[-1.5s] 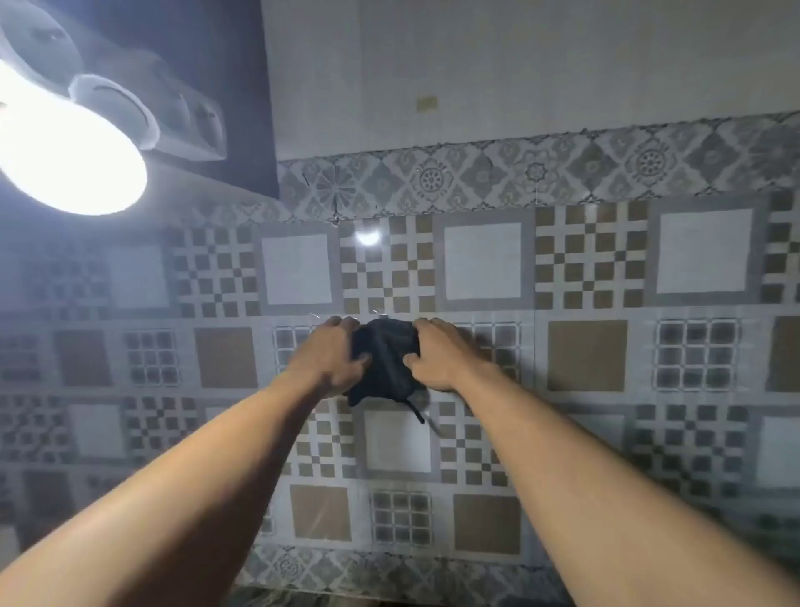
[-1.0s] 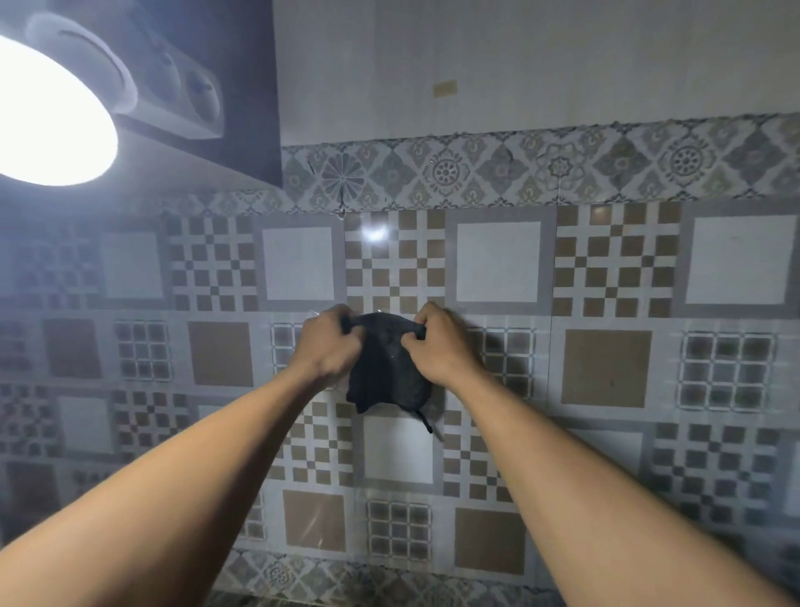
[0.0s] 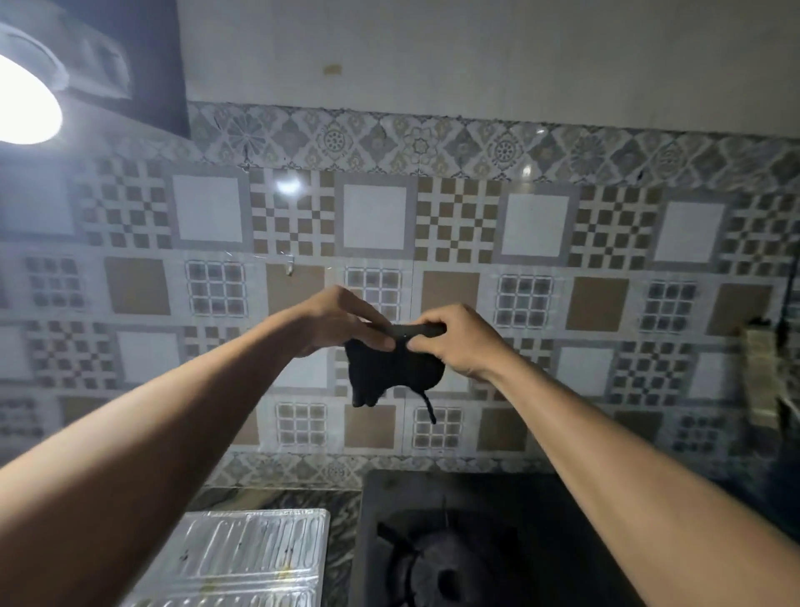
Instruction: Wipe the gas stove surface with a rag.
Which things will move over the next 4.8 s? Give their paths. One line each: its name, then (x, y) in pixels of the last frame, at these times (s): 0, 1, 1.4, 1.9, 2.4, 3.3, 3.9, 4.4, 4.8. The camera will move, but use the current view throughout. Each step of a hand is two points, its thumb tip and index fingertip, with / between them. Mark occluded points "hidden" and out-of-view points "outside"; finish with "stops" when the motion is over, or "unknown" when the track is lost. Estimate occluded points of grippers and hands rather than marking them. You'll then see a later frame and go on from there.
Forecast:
dark gray rag: (394, 364) (446, 452) (391, 483) (381, 487) (445, 486) (556, 480) (588, 489) (574, 535) (590, 538)
left hand: (386, 349)/(388, 332) (409, 474)/(390, 461) (440, 569)/(403, 506) (434, 558)/(403, 507) (461, 556)/(430, 500) (510, 538)/(468, 489) (510, 527)/(470, 479) (508, 528)/(467, 481) (516, 529)/(493, 486)
right hand: (408, 344)/(411, 348) (452, 432)/(438, 429) (401, 486)/(401, 474) (395, 493)/(370, 469) (459, 486)/(434, 472) (534, 486)/(534, 470) (587, 498)/(589, 476) (544, 547)/(533, 516) (582, 551)/(576, 521)

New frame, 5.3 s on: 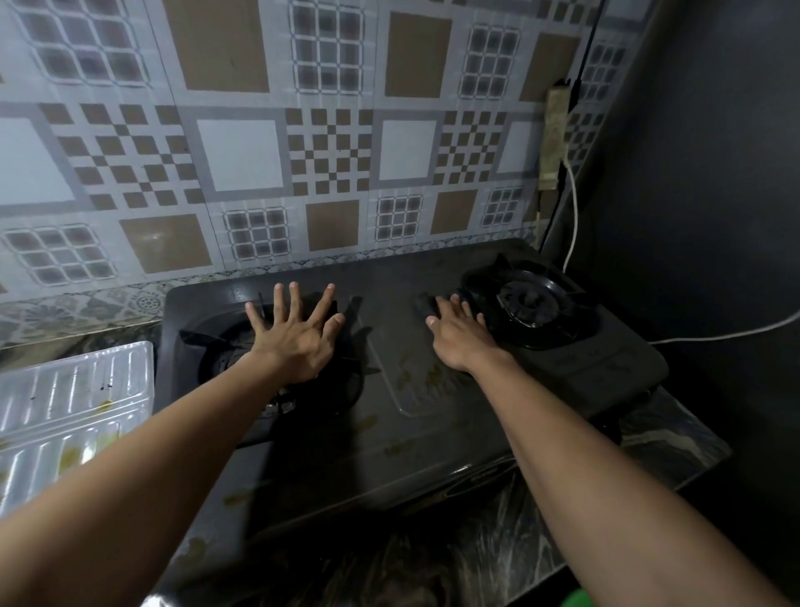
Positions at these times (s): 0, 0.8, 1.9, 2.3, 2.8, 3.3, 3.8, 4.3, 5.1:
dark gray rag: (441, 309) (456, 351) (472, 384) (514, 365) (579, 353) (604, 334) (610, 323) (598, 295) hidden
left hand: (338, 316)/(329, 281) (348, 324)/(329, 290) (368, 327)/(346, 293) (458, 340)/(425, 327) (476, 359)/(457, 327) (468, 342)/(453, 321) (469, 342)/(439, 316) (468, 333)/(435, 304) (462, 331)/(439, 301)
right hand: (433, 316)/(440, 297) (439, 358)/(439, 333) (456, 402)/(452, 368) (511, 376)/(511, 350) (584, 365)/(584, 348) (613, 345)/(611, 332) (622, 332)/(621, 326) (604, 288)/(597, 287) (531, 241)/(527, 246)

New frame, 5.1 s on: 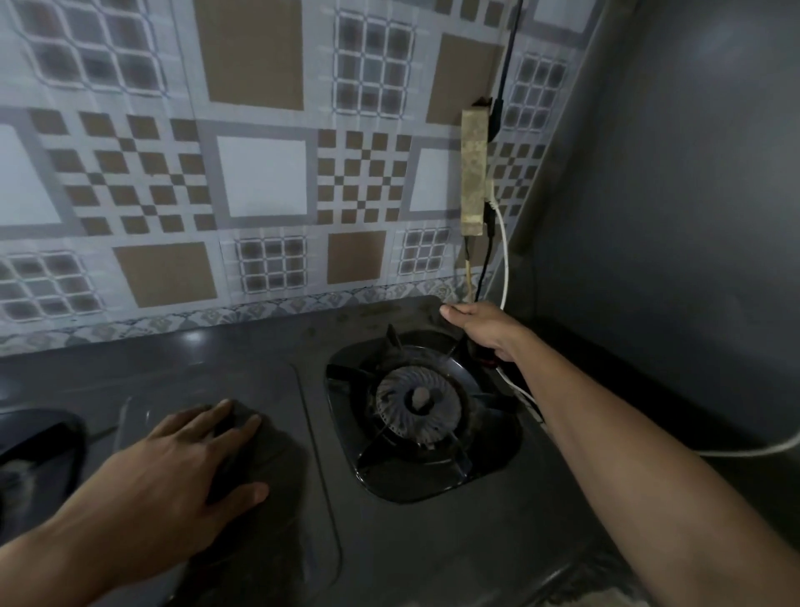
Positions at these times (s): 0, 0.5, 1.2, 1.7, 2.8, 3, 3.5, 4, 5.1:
dark gray rag: hidden hidden hidden hidden (249, 337) (243, 358) (207, 480) outside hidden
left hand: (262, 486)/(268, 409) (262, 486)/(268, 411) (251, 481)/(230, 390) (248, 485)/(229, 391) (166, 462)/(184, 410) (155, 464)/(176, 426) (81, 484)/(102, 462) outside outside
right hand: (440, 307)/(441, 309) (408, 301)/(421, 278) (356, 309)/(368, 301) (324, 301)/(373, 302) (227, 367)/(239, 331) (213, 397)/(233, 351) (227, 480)/(216, 477) outside unknown

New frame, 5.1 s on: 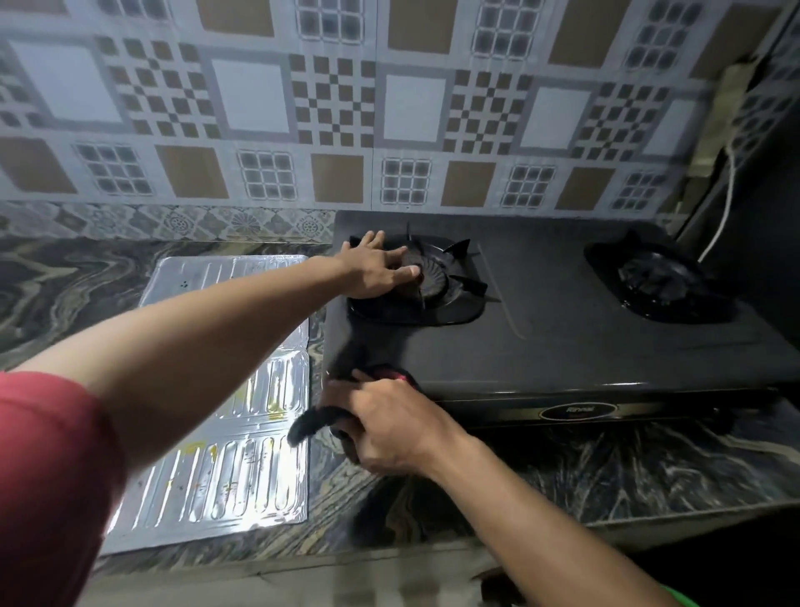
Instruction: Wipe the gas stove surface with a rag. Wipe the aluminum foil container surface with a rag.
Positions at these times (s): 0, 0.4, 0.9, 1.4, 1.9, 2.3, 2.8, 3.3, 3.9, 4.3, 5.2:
dark gray rag: (344, 413) (417, 322) (379, 286) (332, 270) (230, 279) (174, 270) (171, 267) (186, 282) (182, 272) (184, 272) (256, 266)
left hand: (415, 269)/(403, 245) (364, 262)/(389, 253) (365, 214)/(374, 215) (282, 165)/(305, 167) (138, 188)/(151, 200) (108, 220)/(107, 225) (137, 273)/(174, 256) (150, 283)/(154, 252) (152, 306)/(163, 264) stops
right hand: (345, 422)/(323, 409) (423, 303)/(405, 304) (401, 252)/(387, 241) (376, 276)/(360, 219) (276, 257)/(280, 253) (194, 236)/(221, 241) (159, 241)/(182, 251) (187, 258)/(185, 256) (167, 276)/(179, 259) (166, 276)/(183, 258) (244, 267)/(264, 254)

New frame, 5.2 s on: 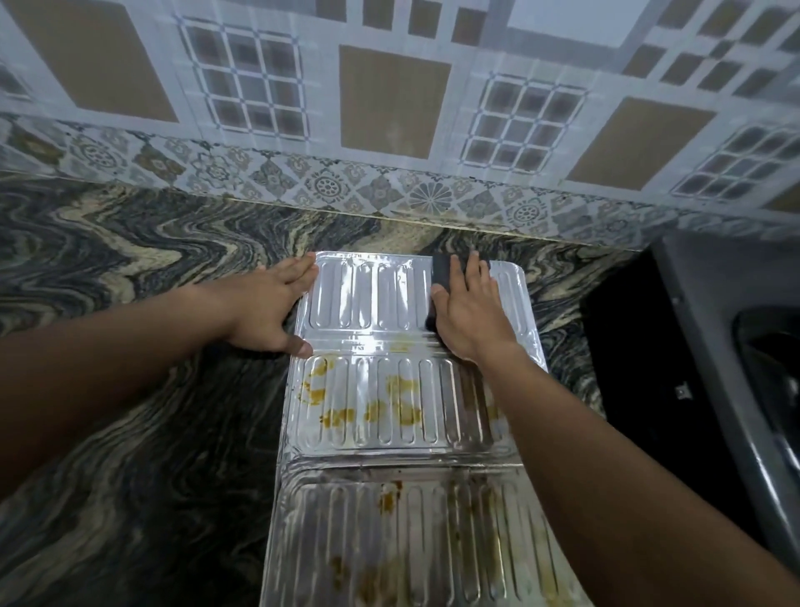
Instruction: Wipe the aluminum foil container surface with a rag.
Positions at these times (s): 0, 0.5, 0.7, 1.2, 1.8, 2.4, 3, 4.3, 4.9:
dark gray rag: (452, 280) (499, 304) (496, 322) (490, 323) (331, 373) (402, 394) (426, 387) (461, 417) (383, 500)
left hand: (313, 352)/(318, 260) (314, 352)/(318, 261) (315, 352)/(317, 260) (291, 420)/(310, 287) (284, 422)/(308, 285) (283, 427)/(308, 285) (308, 494)/(317, 331) (286, 540)/(323, 374) (284, 546)/(322, 375)
right hand: (440, 284)/(459, 256) (484, 311)/(512, 288) (481, 332)/(505, 304) (471, 330)/(495, 304) (318, 402)/(300, 360) (394, 424)/(388, 376) (407, 407)/(415, 360) (464, 436)/(447, 400) (370, 534)/(366, 473)

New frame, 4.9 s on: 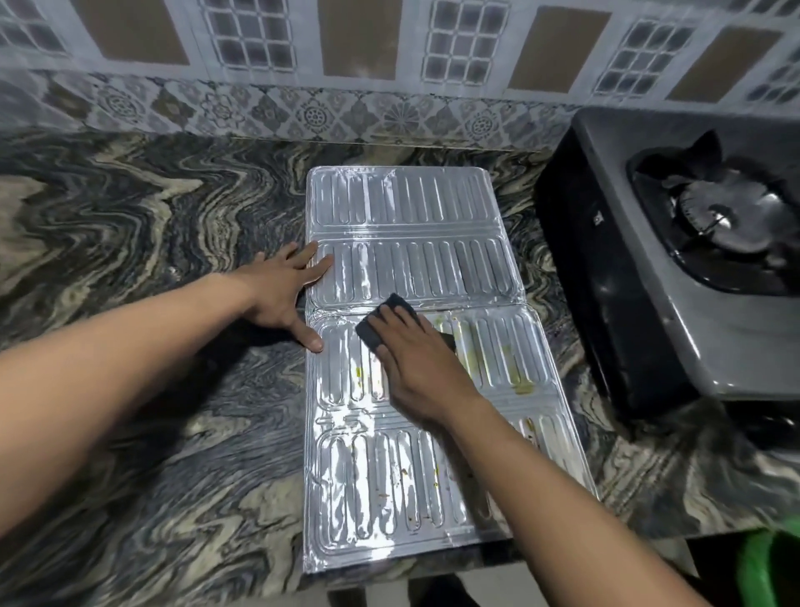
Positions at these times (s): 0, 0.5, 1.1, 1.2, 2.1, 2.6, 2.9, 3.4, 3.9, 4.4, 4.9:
dark gray rag: (390, 324) (505, 320) (487, 333) (434, 339) (516, 361) (456, 435) (318, 493) (495, 455) (548, 452) (577, 487) (669, 448)
left hand: (323, 351)/(332, 255) (326, 353)/(331, 253) (318, 414)/(331, 297) (317, 413)/(330, 297) (322, 418)/(348, 328) (322, 419)/(348, 331) (322, 421)/(349, 332) (325, 423)/(348, 328) (317, 398)/(352, 324) (531, 481)/(533, 404) (679, 405)/(669, 373)
right hand: (383, 343)/(375, 310) (500, 331)/(509, 303) (469, 342)/(475, 315) (418, 360)/(423, 321) (504, 374)/(509, 340) (434, 464)/(445, 408) (307, 529)/(296, 479) (485, 482)/(484, 430) (525, 497)/(537, 439) (601, 476)/(591, 471) (693, 443)/(685, 411)

